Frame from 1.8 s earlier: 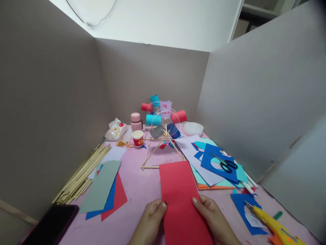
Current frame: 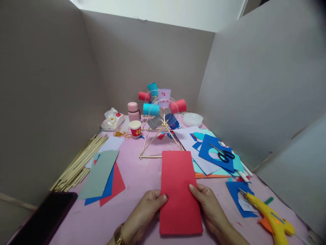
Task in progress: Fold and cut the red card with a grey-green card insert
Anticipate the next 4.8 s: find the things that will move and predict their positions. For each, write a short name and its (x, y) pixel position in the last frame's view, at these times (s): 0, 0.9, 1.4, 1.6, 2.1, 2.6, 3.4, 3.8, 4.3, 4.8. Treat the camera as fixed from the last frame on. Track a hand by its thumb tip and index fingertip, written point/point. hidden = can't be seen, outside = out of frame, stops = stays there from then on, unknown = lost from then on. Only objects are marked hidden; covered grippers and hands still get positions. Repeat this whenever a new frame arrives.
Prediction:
red card: (179, 192) (180, 198) (177, 200) (177, 199) (174, 199) (171, 202) (174, 196) stops
left hand: (171, 192)/(179, 199) (174, 208)/(184, 205) (161, 186)/(170, 179) (161, 186)/(167, 186) (159, 185)/(156, 197) (155, 183)/(155, 183) (159, 183)/(159, 194) (164, 187)/(160, 201) (160, 184)/(163, 201) (162, 188)/(156, 199)
right hand: (189, 185)/(182, 182) (186, 190)/(178, 189) (184, 197)/(177, 197) (184, 196)/(177, 195) (185, 191)/(177, 183) (188, 203)/(182, 188) (186, 196)/(175, 197) (187, 192)/(177, 193) (186, 193)/(177, 193) (187, 192)/(179, 196)

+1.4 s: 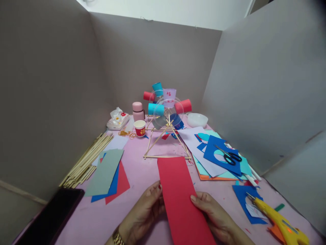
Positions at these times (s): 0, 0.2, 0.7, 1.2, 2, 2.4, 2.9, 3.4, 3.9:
red card: (181, 201) (182, 201) (179, 200) (175, 202) (178, 197) (179, 199) (181, 198) (178, 197) (176, 195)
left hand: (166, 186)/(175, 180) (166, 186)/(172, 187) (164, 185)/(161, 198) (159, 183)/(159, 183) (164, 183)/(164, 195) (169, 188)/(164, 201) (165, 185)/(168, 201) (167, 188)/(161, 200) (164, 184)/(160, 195)
right hand: (189, 198)/(182, 198) (189, 198)/(182, 196) (190, 193)/(182, 184) (193, 205)/(187, 189) (191, 198)/(180, 198) (192, 194)/(182, 194) (192, 194)/(181, 194) (192, 193)/(184, 197) (188, 194)/(186, 206)

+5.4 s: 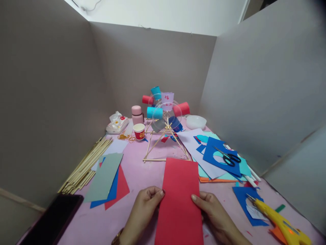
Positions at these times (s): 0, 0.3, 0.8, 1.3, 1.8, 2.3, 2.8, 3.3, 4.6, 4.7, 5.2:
red card: (180, 201) (179, 201) (184, 203) (184, 203) (183, 204) (183, 204) (188, 205) (188, 205) (186, 203) stops
left hand: (166, 190)/(163, 201) (166, 189)/(163, 202) (169, 191)/(168, 205) (171, 196)/(169, 204) (172, 198)/(167, 208) (170, 196)/(167, 204) (172, 199)/(170, 207) (175, 203)/(174, 204) (173, 195)/(170, 206) (173, 195)/(169, 207) (174, 195)/(168, 210)
right hand: (191, 196)/(189, 207) (191, 196)/(189, 207) (192, 202)/(181, 196) (191, 200)/(181, 196) (191, 202)/(181, 197) (191, 202)/(181, 196) (192, 206)/(181, 195) (193, 208)/(180, 198) (191, 202)/(181, 196) stops

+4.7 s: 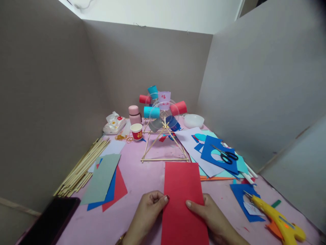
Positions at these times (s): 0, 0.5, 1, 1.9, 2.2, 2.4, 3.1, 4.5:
red card: (184, 204) (183, 204) (181, 197) (182, 198) (183, 201) (184, 201) (185, 204) (175, 199)
left hand: (170, 195)/(167, 207) (171, 195)/(166, 210) (169, 191)/(170, 202) (171, 191)/(172, 201) (172, 194)/(173, 205) (173, 195)/(172, 207) (175, 199)/(171, 211) (165, 189)/(167, 197)
right hand: (187, 203)/(179, 196) (187, 203)/(178, 197) (191, 195)/(180, 191) (194, 182)/(193, 190) (194, 185)/(189, 188) (197, 180)/(195, 186) (208, 171)/(206, 177) (188, 194)/(192, 206)

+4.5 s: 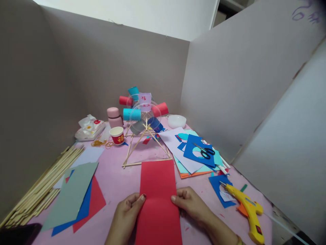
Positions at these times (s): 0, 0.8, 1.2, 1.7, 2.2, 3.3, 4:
red card: (158, 203) (151, 196) (151, 196) (145, 193) (148, 195) (163, 204) (172, 189)
left hand: (147, 195)/(150, 203) (140, 190)/(143, 195) (139, 189)/(141, 195) (134, 187)/(136, 191) (135, 189)/(137, 192) (151, 198)/(155, 204) (159, 201)/(162, 209)
right hand: (171, 196)/(175, 207) (174, 187)/(176, 206) (173, 189)/(178, 204) (171, 193)/(175, 207) (168, 197)/(179, 210) (170, 195)/(162, 196) (182, 178)/(175, 180)

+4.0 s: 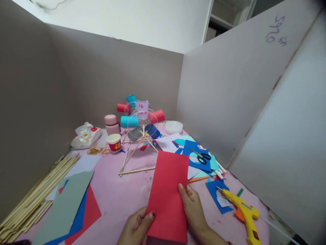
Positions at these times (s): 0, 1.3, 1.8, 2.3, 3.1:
red card: (169, 196) outside (138, 239) (157, 206) (134, 203)
left hand: (157, 209)/(160, 218) (135, 205)/(126, 219) (126, 200)/(118, 212) unknown
right hand: (179, 184)/(173, 187) (159, 230)/(170, 240) (172, 204)/(168, 201) (173, 192)/(177, 204) (153, 234)/(150, 219)

